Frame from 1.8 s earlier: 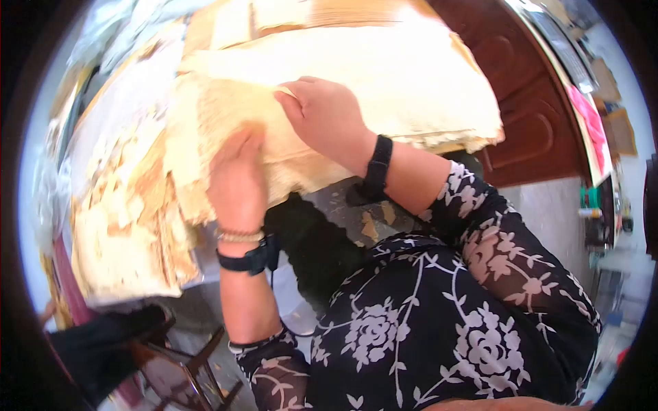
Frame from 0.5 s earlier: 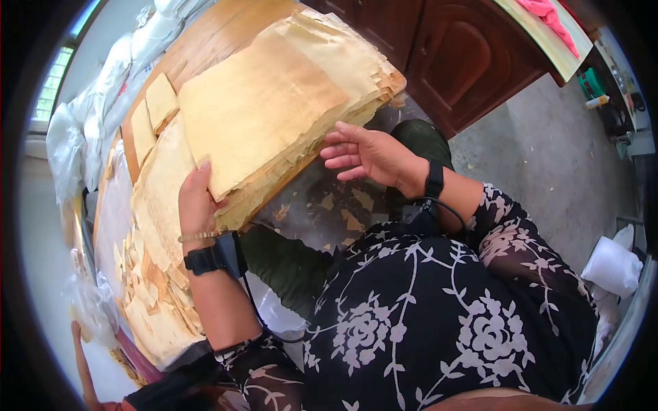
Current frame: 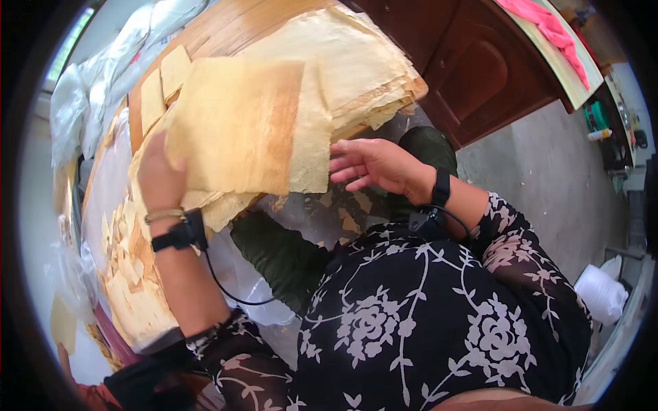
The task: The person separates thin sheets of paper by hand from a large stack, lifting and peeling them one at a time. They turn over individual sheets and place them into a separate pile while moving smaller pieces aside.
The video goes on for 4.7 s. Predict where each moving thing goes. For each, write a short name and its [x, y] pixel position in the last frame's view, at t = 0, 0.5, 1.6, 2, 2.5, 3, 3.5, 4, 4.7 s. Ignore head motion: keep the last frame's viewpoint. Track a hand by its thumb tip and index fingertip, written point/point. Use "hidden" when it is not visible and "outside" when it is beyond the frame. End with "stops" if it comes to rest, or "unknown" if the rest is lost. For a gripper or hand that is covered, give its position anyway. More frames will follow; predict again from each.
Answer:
thin pale yellow sheet: [250, 125] [218, 146] [204, 146] [194, 141] [217, 157] [216, 155] [210, 155] [221, 133] [184, 4]
left hand: [180, 158]/[167, 131] [224, 221]/[225, 205] [196, 187]/[194, 186] [217, 186]/[204, 162] [195, 216]/[200, 199] [181, 192]/[189, 201] [210, 186]/[181, 164] [208, 188]/[200, 164] [173, 33]/[168, 33]
right hand: [342, 140]/[332, 154] [298, 198]/[273, 151] [249, 173]/[219, 147] [245, 148]/[222, 125] [269, 121]/[269, 120] [249, 109]/[258, 99] [225, 173]/[209, 150] [247, 129]/[233, 98] [297, 114]/[286, 89]

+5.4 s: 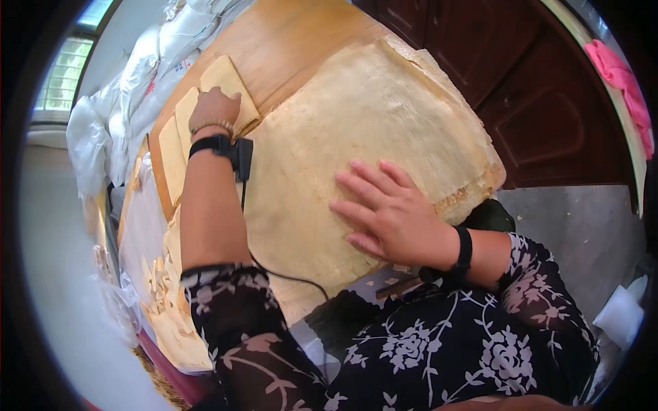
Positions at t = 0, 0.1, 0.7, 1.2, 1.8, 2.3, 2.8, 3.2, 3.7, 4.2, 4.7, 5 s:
thin pale yellow sheet: [355, 154] [355, 154] [355, 154] [256, 204] [306, 88] [347, 132] [340, 124] [296, 148] [292, 187] [284, 229] [267, 214] [259, 225]
left hand: [237, 96]/[217, 93] [222, 117]/[206, 109] [237, 343]/[228, 336] [237, 324]/[215, 313] [250, 311]/[241, 297] [293, 219]/[287, 204] [270, 195]/[274, 192] [226, 263]/[220, 243] [216, 256]/[196, 247] [301, 333]/[295, 324] [245, 313]/[246, 300] [244, 299]/[247, 289]
right hand: [357, 238]/[342, 207] [355, 239]/[341, 207] [268, 319]/[253, 304] [246, 308]/[234, 293] [286, 262]/[278, 253] [358, 229]/[345, 241] [362, 310]/[349, 295] [401, 202]/[398, 178] [382, 239]/[378, 242] [347, 368]/[344, 363] [292, 252]/[290, 209] [264, 273]/[239, 248]

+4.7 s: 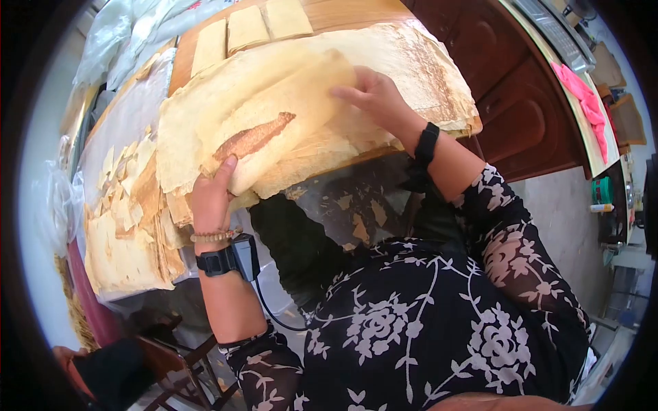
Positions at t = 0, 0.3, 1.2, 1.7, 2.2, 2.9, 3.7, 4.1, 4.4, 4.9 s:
thin pale yellow sheet: [278, 113] [263, 118] [279, 114] [274, 117] [268, 124] [278, 122] [244, 50] [250, 8] [297, 1] [333, 5]
left hand: [236, 158]/[237, 158] [235, 156]/[237, 156] [246, 160]/[258, 132] [223, 164]/[230, 153] [218, 151]/[222, 147] [232, 151]/[238, 129] [224, 72]/[224, 70] [235, 13]/[237, 15] [283, 3]/[283, 10] [325, 4]/[323, 3]
right hand: [328, 97]/[332, 77] [303, 95]/[304, 59] [324, 128]/[297, 104] [322, 89]/[323, 87] [302, 75]/[308, 47] [269, 132]/[258, 115] [352, 197]/[332, 196] [352, 206]/[345, 202] [358, 198]/[347, 204] [357, 198]/[345, 193]

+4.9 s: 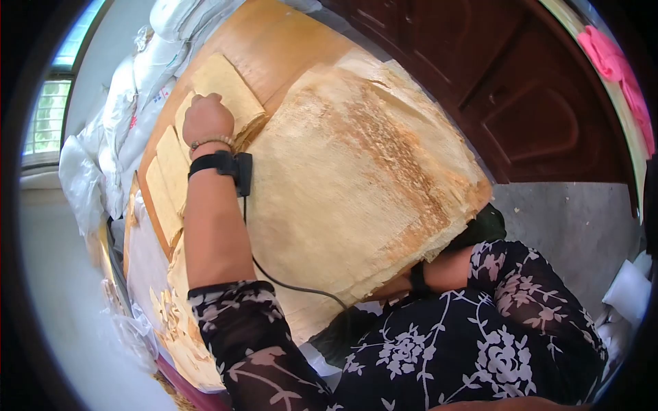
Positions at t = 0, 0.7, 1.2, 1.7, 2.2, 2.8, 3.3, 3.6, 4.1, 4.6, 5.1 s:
thin yellow sheet with browned edge: [334, 185] [334, 185] [334, 185] [334, 185] [334, 185] [334, 185] [334, 185] [334, 185] [334, 185] [249, 204] [258, 202]
left hand: [217, 105]/[216, 99] [364, 353]/[367, 341] [398, 343]/[395, 333] [408, 315]/[409, 308] [414, 314]/[414, 306] [390, 305]/[391, 298] [381, 283]/[380, 274] [364, 298]/[359, 287] [246, 364]/[243, 359] [230, 344]/[216, 335] [226, 341]/[214, 331]
right hand: [367, 305]/[357, 295] [390, 297]/[389, 287] [416, 309]/[411, 295] [436, 294]/[425, 286] [381, 282]/[374, 276] [391, 286]/[387, 276] [345, 279]/[337, 267] [345, 295]/[342, 286] [325, 338]/[318, 333] [241, 334]/[233, 328] [231, 343]/[210, 328]

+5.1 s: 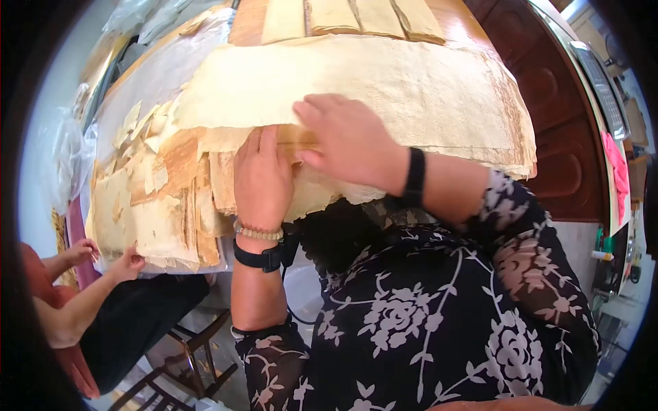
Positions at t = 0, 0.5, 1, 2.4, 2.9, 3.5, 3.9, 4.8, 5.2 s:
thin yellow sheet with browned edge: [355, 90] [325, 15] [465, 80] [479, 53] [485, 71] [451, 95] [378, 100] [359, 93] [358, 90]
left hand: [277, 153]/[277, 128] [327, 105]/[329, 85] [392, 82]/[380, 67] [472, 112]/[464, 105] [506, 135]/[496, 132] [439, 96]/[436, 96] [308, 94]/[290, 75] [385, 134]/[385, 127] [382, 156]/[405, 129]
right hand: [305, 149]/[302, 109] [383, 61]/[378, 74] [502, 129]/[486, 128] [531, 102]/[521, 96] [547, 108]/[535, 100] [465, 148]/[466, 131] [510, 178]/[493, 180] [531, 118]/[512, 107] [469, 60]/[454, 68]

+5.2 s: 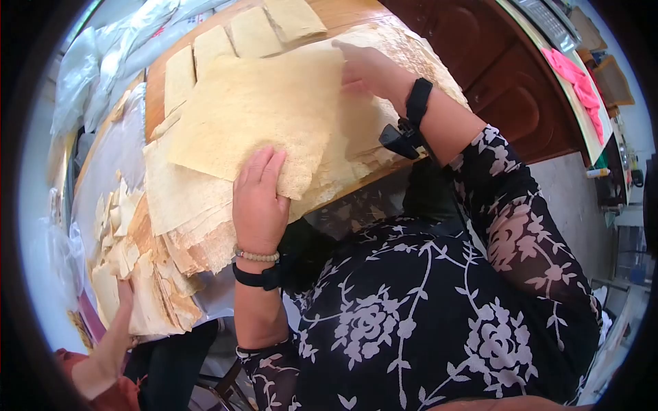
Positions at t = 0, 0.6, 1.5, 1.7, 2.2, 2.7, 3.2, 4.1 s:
thin yellow sheet with browned edge: [262, 118] [254, 123] [267, 124] [260, 125] [260, 126] [261, 114] [278, 141] [270, 135]
left hand: [272, 187]/[281, 154] [264, 192]/[280, 159] [233, 184]/[234, 182] [226, 168]/[225, 175] [237, 154]/[220, 152] [246, 161]/[249, 132] [233, 214]/[238, 176] [226, 170]/[204, 167]
right hand: [337, 44]/[331, 59] [297, 73]/[311, 78] [342, 102]/[333, 71] [323, 107]/[322, 91] [312, 147]/[290, 120] [320, 122]/[299, 104] [336, 128]/[335, 122] [314, 99]/[327, 97]

